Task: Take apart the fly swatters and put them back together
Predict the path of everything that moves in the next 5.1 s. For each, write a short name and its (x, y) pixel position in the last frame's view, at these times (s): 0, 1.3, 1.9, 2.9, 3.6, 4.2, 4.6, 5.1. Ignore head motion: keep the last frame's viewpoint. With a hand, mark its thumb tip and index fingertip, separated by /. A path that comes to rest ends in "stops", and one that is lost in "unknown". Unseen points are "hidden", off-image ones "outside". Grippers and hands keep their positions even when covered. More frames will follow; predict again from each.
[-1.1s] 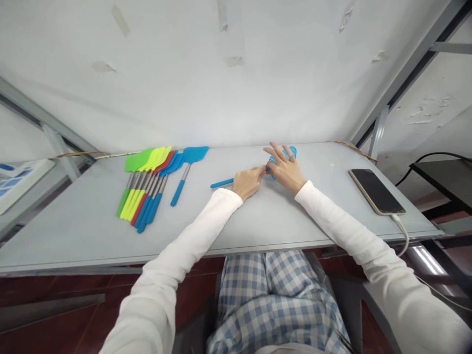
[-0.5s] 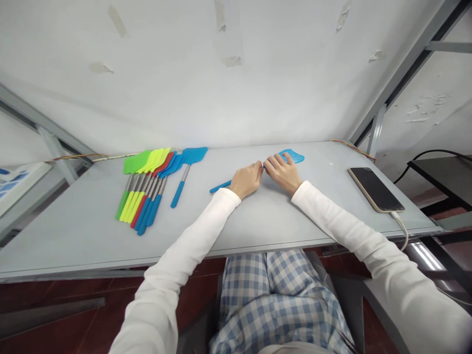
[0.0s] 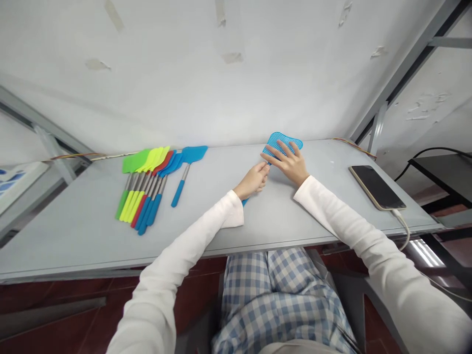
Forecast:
blue fly swatter head: (282, 147) (305, 150) stops
metal swatter rod: (260, 176) (242, 178) (228, 172) (232, 170) (212, 180) (258, 178) (271, 172) (297, 173)
blue swatter handle grip: (245, 201) (249, 214) (253, 190) (255, 183) (291, 177) (331, 183) (322, 178) (322, 178)
left hand: (270, 166)/(268, 172) (241, 163)/(240, 174) (217, 160)/(224, 168) (230, 156)/(224, 169) (200, 153)/(191, 163) (252, 154)/(254, 158) (248, 160)/(250, 158) (200, 167)/(196, 161)
right hand: (272, 161)/(262, 155) (310, 159)/(298, 153) (259, 187)/(255, 183) (254, 181)/(262, 192) (288, 173)/(290, 186) (293, 171)/(299, 168) (269, 169)/(271, 171) (296, 168)/(300, 166)

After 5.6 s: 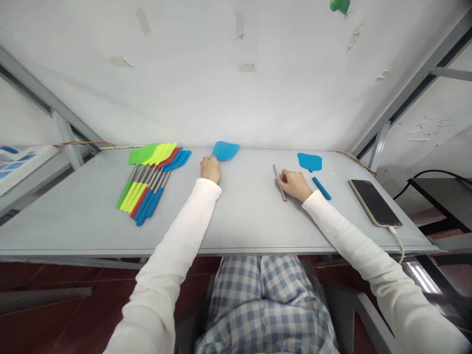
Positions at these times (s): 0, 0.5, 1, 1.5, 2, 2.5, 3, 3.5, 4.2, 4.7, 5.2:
metal swatter rod: (280, 183) (257, 184) (249, 184) (273, 193) stops
blue fly swatter head: (225, 150) (241, 141) (238, 142) (267, 149) (281, 152) (280, 152) (281, 151) (267, 144) (271, 148) (277, 139) (278, 140)
metal swatter rod: (211, 169) (235, 167) (239, 168) (255, 177) (269, 177) (271, 178) (273, 177) (262, 175) (267, 175) stops
blue swatter handle grip: (203, 190) (230, 188) (241, 190) (245, 202) (258, 201) (262, 202) (266, 202) (257, 201) (263, 202) stops
left hand: (218, 165)/(220, 160) (237, 161)/(241, 159) (241, 163)/(242, 157) (262, 169)/(265, 167) (278, 161)/(275, 169) (278, 164)/(276, 169) (279, 163)/(278, 168) (268, 160)/(268, 166) (273, 161)/(270, 168) (274, 158)/(272, 165) (274, 159)/(270, 168)
right hand: (278, 178)/(281, 182) (302, 170)/(298, 163) (251, 189)/(244, 188) (269, 166)/(265, 167) (281, 149)/(281, 162) (283, 147)/(284, 160) (288, 147)/(286, 159) (268, 150)/(276, 149) (273, 147)/(272, 162) (278, 143)/(272, 152) unknown

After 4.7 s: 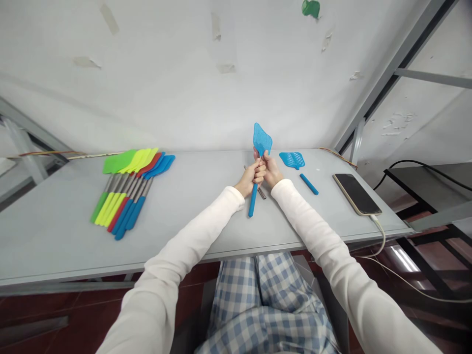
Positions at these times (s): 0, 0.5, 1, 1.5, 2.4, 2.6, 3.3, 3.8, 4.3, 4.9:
metal swatter rod: (261, 192) (261, 192) (261, 192) (261, 192) (261, 192) (261, 192) (261, 192) (261, 192) (261, 192) (255, 182)
blue fly swatter head: (262, 139) (263, 140) (264, 142) (282, 149) (289, 161) stops
metal swatter rod: (258, 172) (256, 175) (259, 174) (249, 170) (230, 171) (221, 172) (220, 168) (222, 163) (240, 182) (250, 181)
blue swatter handle grip: (253, 201) (251, 204) (251, 205) (253, 204) (253, 189) (243, 180) (240, 175) (243, 178) (300, 177) (331, 177)
left hand: (261, 158)/(259, 165) (261, 159)/(258, 168) (264, 160)/(260, 169) (249, 157)/(248, 168) (217, 156)/(223, 157) (205, 160)/(209, 159) (213, 158)/(214, 168) (202, 141)/(200, 153) (244, 165)/(239, 159) (247, 170)/(249, 163)

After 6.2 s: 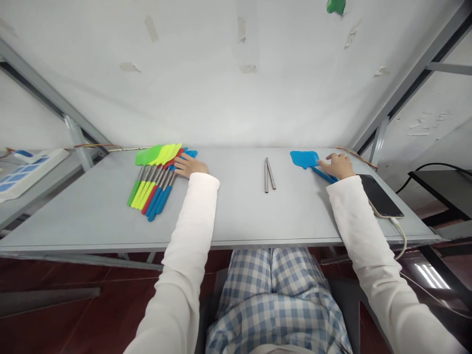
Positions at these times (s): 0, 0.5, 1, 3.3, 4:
blue fly swatter head: (190, 154) (193, 155) (197, 155) (276, 141) (273, 136)
metal swatter rod: (173, 179) hidden hidden (266, 174) (269, 175)
blue swatter handle grip: (164, 200) (172, 200) (181, 201) (258, 203) (265, 203)
blue fly swatter: (167, 181) (175, 179) (183, 177) (196, 175) (196, 175)
right hand: (318, 161)/(326, 160) (315, 177)/(315, 170) (317, 164)/(319, 160) (272, 154)/(278, 145) (268, 151)/(275, 142)

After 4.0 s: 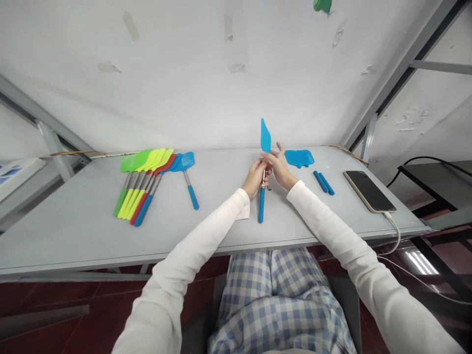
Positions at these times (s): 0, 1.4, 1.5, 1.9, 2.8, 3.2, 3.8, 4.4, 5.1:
blue fly swatter head: (265, 137) (297, 151) (298, 152) (309, 157) (317, 158) stops
metal swatter rod: (264, 176) (243, 166) (243, 169) (242, 172) (229, 170) (238, 164) (229, 171) (228, 166) (227, 165)
blue swatter handle grip: (261, 206) (248, 202) (246, 203) (258, 202) (255, 187) (260, 164) (253, 173) (253, 177) (250, 174)
left hand: (269, 159)/(269, 164) (244, 146)/(241, 164) (242, 149)/(238, 165) (236, 156)/(243, 158) (208, 153)/(220, 166) (214, 146)/(226, 162) (228, 157)/(228, 173) (231, 151)/(227, 169) (228, 154)/(225, 168)

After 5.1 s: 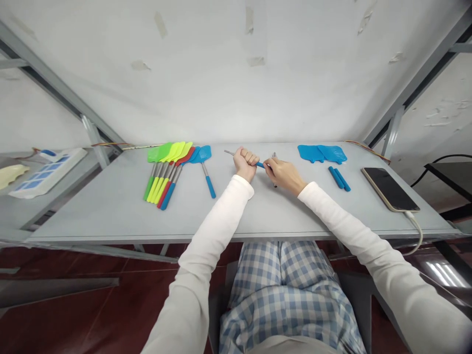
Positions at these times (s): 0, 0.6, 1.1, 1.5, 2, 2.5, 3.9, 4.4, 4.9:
metal swatter rod: (278, 171) (278, 171) (278, 171) (278, 171) (278, 171) (272, 172) hidden (290, 180) (290, 180)
metal swatter rod: (274, 177) (274, 177) (274, 177) (274, 177) (274, 177) (269, 172) (286, 180) stops
metal swatter rod: (242, 157) (210, 148) (229, 139) (252, 168) (272, 169) (265, 169) hidden (280, 180) (280, 180)
blue swatter handle grip: (264, 166) (238, 157) (281, 168) (317, 166) (309, 164) (329, 175) stops
blue fly swatter: (206, 171) (206, 171) (206, 171) (206, 171) (206, 171) (201, 170) (276, 166) stops
left hand: (243, 147)/(240, 160) (207, 135)/(203, 149) (222, 128)/(216, 138) (260, 151)/(257, 154) (272, 167)/(271, 160) (204, 177)/(199, 173) unknown
right hand: (264, 165)/(265, 165) (279, 156)/(278, 168) (283, 160)/(291, 180) (316, 165)/(320, 169) (299, 166)/(302, 164) (265, 166)/(266, 158) (272, 148)/(291, 131) (283, 142)/(277, 147) (275, 143)/(275, 148)

